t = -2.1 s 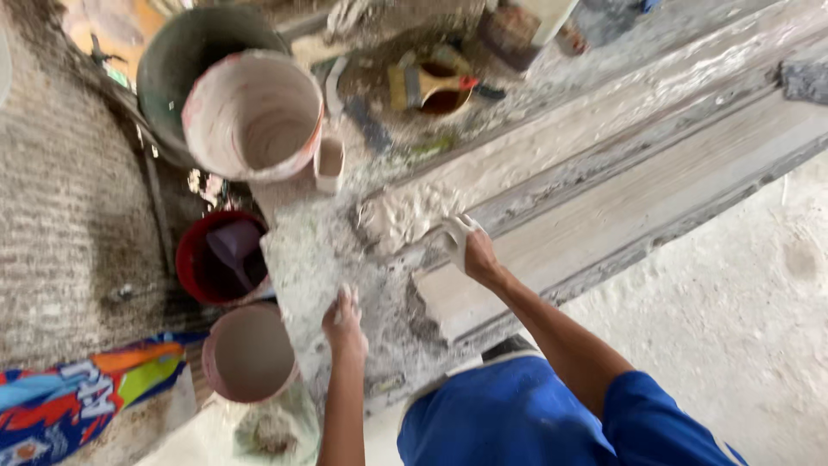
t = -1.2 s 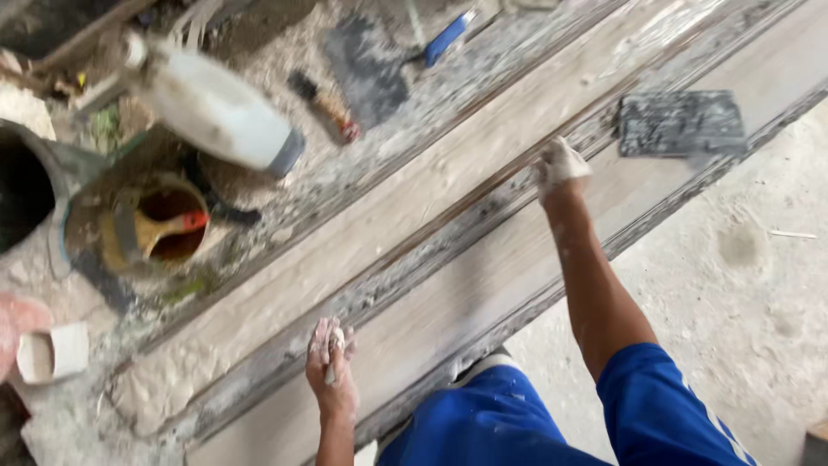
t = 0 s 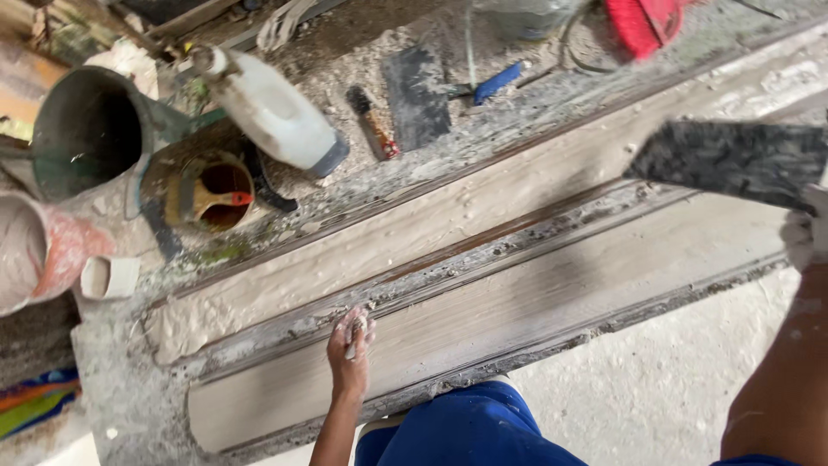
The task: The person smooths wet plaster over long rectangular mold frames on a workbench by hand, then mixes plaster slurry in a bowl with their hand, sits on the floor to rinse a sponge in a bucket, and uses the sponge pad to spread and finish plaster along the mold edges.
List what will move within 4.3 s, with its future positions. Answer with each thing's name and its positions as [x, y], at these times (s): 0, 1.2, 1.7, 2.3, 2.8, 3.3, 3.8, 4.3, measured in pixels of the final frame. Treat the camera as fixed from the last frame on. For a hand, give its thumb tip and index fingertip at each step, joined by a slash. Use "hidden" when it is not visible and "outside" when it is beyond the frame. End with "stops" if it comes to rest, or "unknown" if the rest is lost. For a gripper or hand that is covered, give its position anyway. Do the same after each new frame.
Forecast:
plaster-streaked dark rectangular scraper plate: [731, 162] [459, 67] [453, 58] hidden hidden hidden hidden hidden
left hand: [362, 326]/[357, 310] [324, 393]/[321, 383] [295, 418]/[287, 404] outside outside [149, 437]/[147, 425] [165, 400]/[155, 391] [186, 379]/[180, 369]
right hand: [765, 186]/[773, 192] [495, 92]/[501, 87] [436, 198]/[436, 191] [166, 463]/[169, 457] outside [204, 379]/[216, 357] [235, 350]/[238, 335] [206, 333]/[212, 324]

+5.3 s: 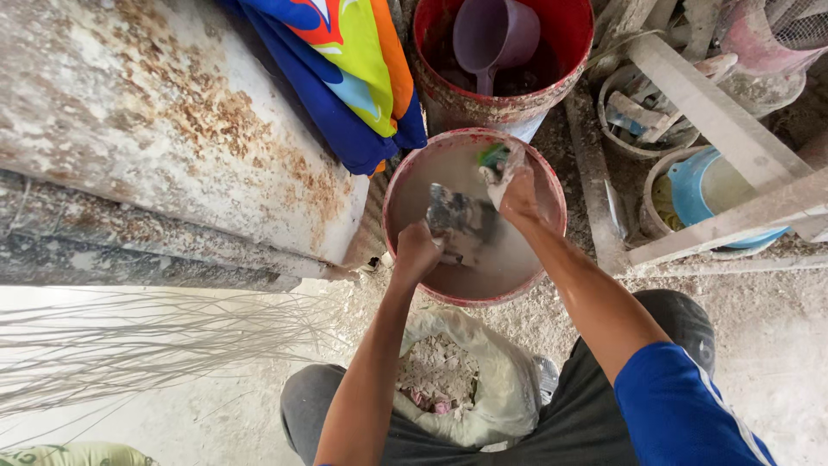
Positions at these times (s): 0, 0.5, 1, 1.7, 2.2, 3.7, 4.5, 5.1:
dark blue-grey rectangular scraper plate: [462, 223] [447, 224] [432, 203] [421, 194] [463, 228] [456, 238] [465, 232] [460, 232]
small green scouring sponge: [493, 157] [455, 212] [461, 235] hidden hidden hidden hidden hidden
left hand: [450, 229]/[434, 223] [436, 194]/[433, 200] [441, 199]/[429, 198] [423, 192]/[418, 206] [464, 225]/[441, 223] [447, 206]/[439, 182] [485, 227]/[456, 194] [481, 219]/[464, 194]
right hand: [482, 169]/[503, 138] [442, 199]/[462, 181] [444, 194]/[455, 188] [456, 201]/[460, 203] [488, 187]/[489, 191] [446, 188]/[450, 183] [477, 166]/[480, 172] [465, 175]/[468, 176]

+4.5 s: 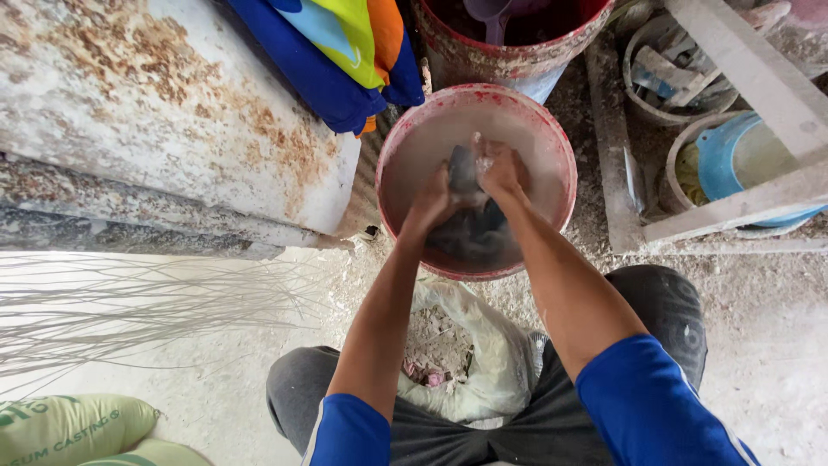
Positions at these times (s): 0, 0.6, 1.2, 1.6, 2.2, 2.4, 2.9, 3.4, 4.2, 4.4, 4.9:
dark blue-grey rectangular scraper plate: [466, 201] [460, 200] [467, 192] [467, 182] [476, 162] [470, 167] [451, 174] [457, 155] [463, 193] [456, 201] [464, 203]
left hand: [486, 196]/[457, 158] [482, 186]/[466, 158] [455, 159]/[442, 169] [472, 176]/[454, 188] [475, 166]/[459, 152] [482, 176]/[416, 125] [417, 141]/[415, 156] [442, 146]/[437, 169] [465, 165]/[444, 159] [450, 148]/[443, 158] [446, 144]/[438, 151]
right hand: [482, 128]/[486, 135] [469, 137]/[473, 139] [496, 146]/[503, 155] [498, 147]/[497, 152] [477, 147]/[466, 149] [477, 165]/[481, 161] [438, 185]/[481, 144] [472, 176]/[507, 168] [460, 153]/[475, 137] [457, 154]/[467, 154] [460, 155]/[477, 150]

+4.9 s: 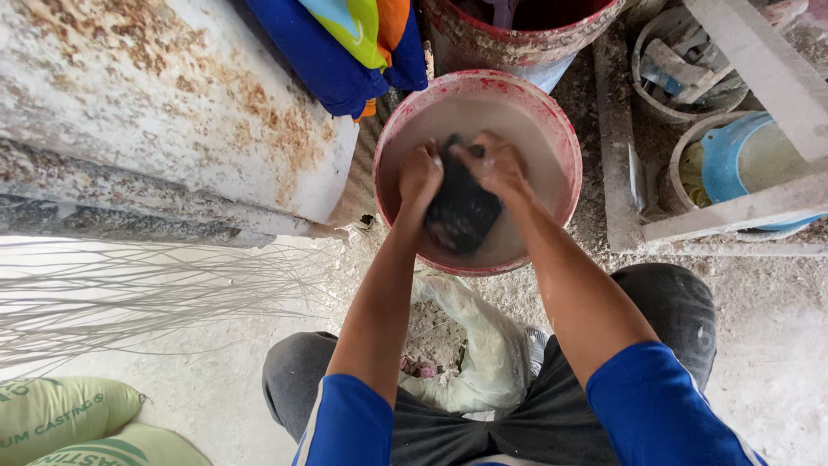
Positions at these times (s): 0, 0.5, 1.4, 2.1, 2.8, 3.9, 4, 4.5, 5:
dark blue-grey rectangular scraper plate: [462, 197] [454, 181] [470, 181] [463, 190] [468, 198] [458, 208] [461, 202] [446, 146] [448, 142]
left hand: [446, 135]/[437, 142] [462, 166]/[447, 153] [461, 146]/[446, 145] [446, 141]/[438, 149] [463, 148]/[444, 135] [440, 122]/[429, 138] [448, 139]/[431, 142] [443, 151]/[430, 145] [455, 163]/[452, 163]
right hand: [459, 147]/[477, 143] [468, 147]/[478, 134] [470, 134]/[467, 148] [467, 133]/[478, 137] [495, 128]/[496, 148] [462, 139]/[482, 139] [466, 140]/[487, 141] [433, 151]/[457, 136] [456, 162]/[450, 154]

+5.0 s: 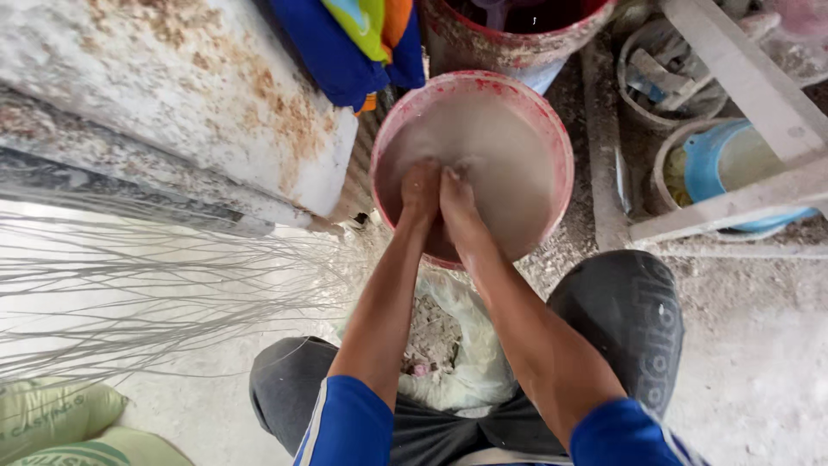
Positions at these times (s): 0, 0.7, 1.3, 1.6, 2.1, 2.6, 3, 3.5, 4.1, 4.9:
dark blue-grey rectangular scraper plate: [447, 145] [445, 142] [467, 128] [463, 137] [470, 144] [456, 144] [447, 144] [448, 116] [459, 159] [459, 159]
left hand: [451, 166]/[447, 165] [459, 145]/[443, 161] [461, 136]/[462, 143] [465, 132]/[472, 148] [482, 162]/[458, 165] [491, 196]/[500, 209] [499, 162]/[492, 177] [502, 172]/[484, 182] [459, 136]/[474, 152] [486, 188]/[490, 146]
right hand: [451, 164]/[445, 157] [458, 139]/[444, 149] [453, 134]/[445, 145] [450, 146]/[444, 155] [441, 174]/[451, 164] [466, 189]/[467, 175] [465, 179]/[472, 166] [450, 150]/[469, 153] [471, 133]/[444, 150] [443, 174]/[484, 135]

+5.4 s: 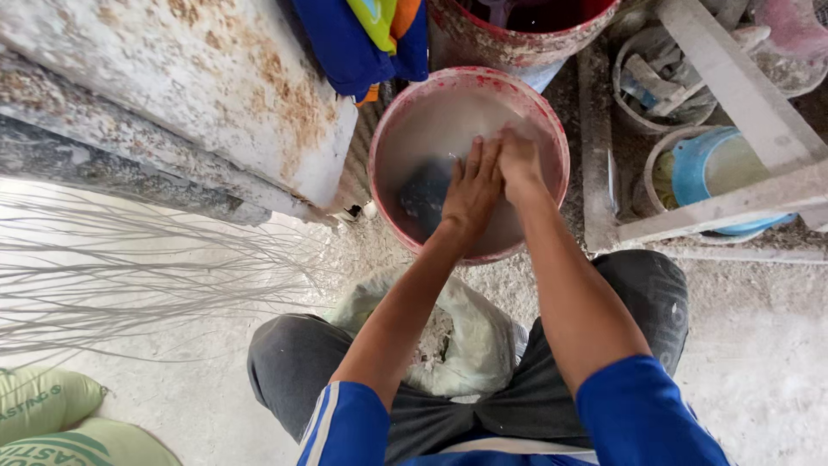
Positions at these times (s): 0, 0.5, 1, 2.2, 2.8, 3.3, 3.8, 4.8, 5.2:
dark blue-grey rectangular scraper plate: [433, 194] [438, 172] outside hidden hidden hidden hidden hidden hidden
left hand: [487, 188]/[491, 151] [485, 186]/[491, 145] [469, 249]/[444, 210] outside/[365, 449] outside outside outside unknown
right hand: [501, 126]/[486, 139] [502, 101]/[490, 125] [518, 147]/[523, 166] outside unknown

